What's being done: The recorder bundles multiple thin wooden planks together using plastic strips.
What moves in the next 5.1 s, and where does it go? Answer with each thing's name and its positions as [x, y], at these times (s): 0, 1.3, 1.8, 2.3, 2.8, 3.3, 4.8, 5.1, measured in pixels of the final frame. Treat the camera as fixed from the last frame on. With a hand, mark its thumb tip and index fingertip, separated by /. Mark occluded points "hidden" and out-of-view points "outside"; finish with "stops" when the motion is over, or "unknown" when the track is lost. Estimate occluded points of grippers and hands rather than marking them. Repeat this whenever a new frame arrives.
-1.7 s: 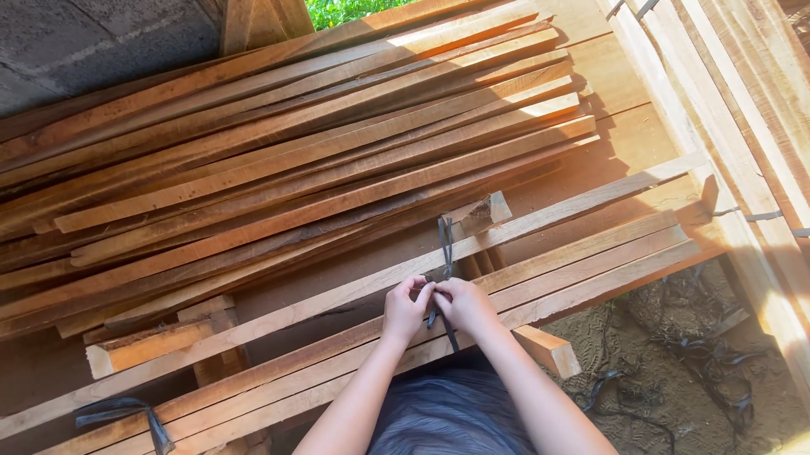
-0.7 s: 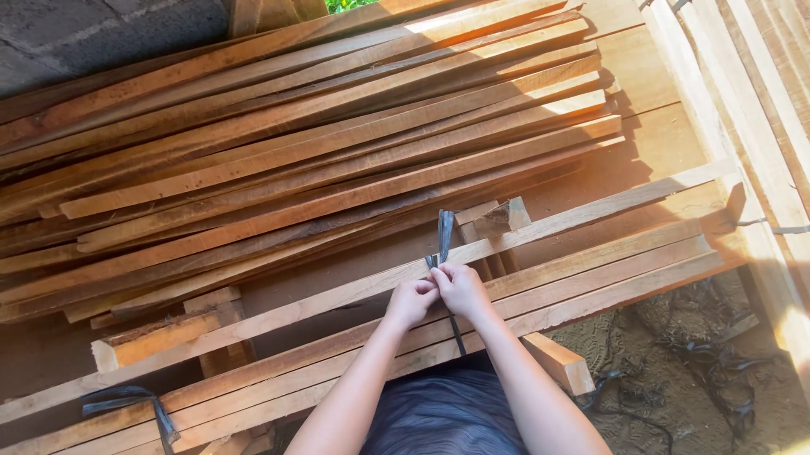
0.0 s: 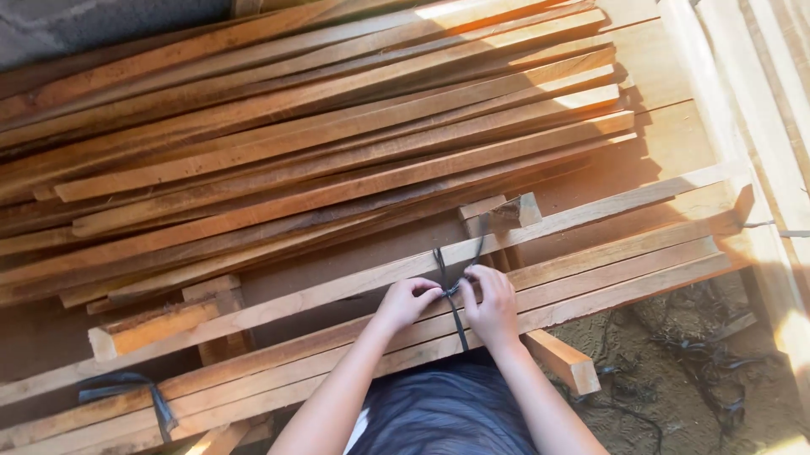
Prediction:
bundle of thin wooden planks: [361, 355] [362, 354] [359, 358] [356, 366] [356, 366] [350, 370] [338, 365] [326, 370]
long pale wooden plank: [348, 286] [348, 286] [348, 286] [336, 300] [322, 304] [310, 307] stops
left hand: [438, 296]/[437, 292] [446, 319]/[427, 299] [436, 318]/[424, 300] [396, 295]/[391, 272] [333, 320]/[324, 298] [344, 332]/[316, 303] [376, 385]/[363, 328] [360, 383]/[347, 364]
right hand: [462, 283]/[466, 271] [440, 288]/[446, 291] [441, 278]/[447, 276] [442, 280]/[441, 254] [379, 304]/[376, 279] [404, 318]/[406, 299] [372, 336]/[400, 327] [359, 347]/[379, 316]

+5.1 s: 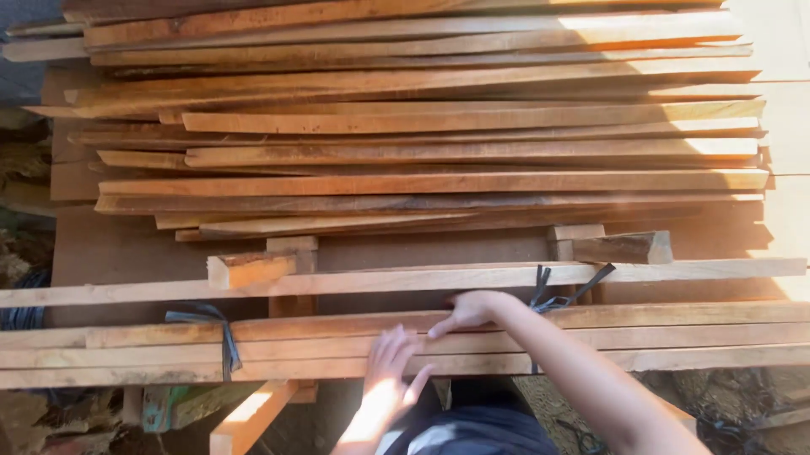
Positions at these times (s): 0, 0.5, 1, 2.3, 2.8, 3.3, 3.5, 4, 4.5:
bundle of thin wooden planks: [392, 346] [377, 350] [394, 362] [481, 346] [459, 353] [380, 368] [360, 366] [338, 380] [342, 375]
black plastic strip: [539, 306] [547, 345] [546, 362] [554, 360] [564, 385] [528, 366] [526, 366] [511, 367] [516, 385]
left hand: [428, 368]/[419, 347] [390, 378]/[398, 363] [441, 406]/[449, 401] [598, 319]/[563, 321] [579, 336]/[565, 326] [395, 392]/[357, 373] [338, 386]/[319, 391] [286, 378]/[314, 362] [295, 372]/[315, 360]
right hand: [432, 333]/[445, 306] [437, 368]/[444, 318] [442, 379]/[445, 329] [592, 333]/[551, 326] [574, 357]/[544, 367] [401, 356]/[408, 332] [351, 369]/[376, 337] [321, 372]/[350, 342] [310, 377]/[343, 349]

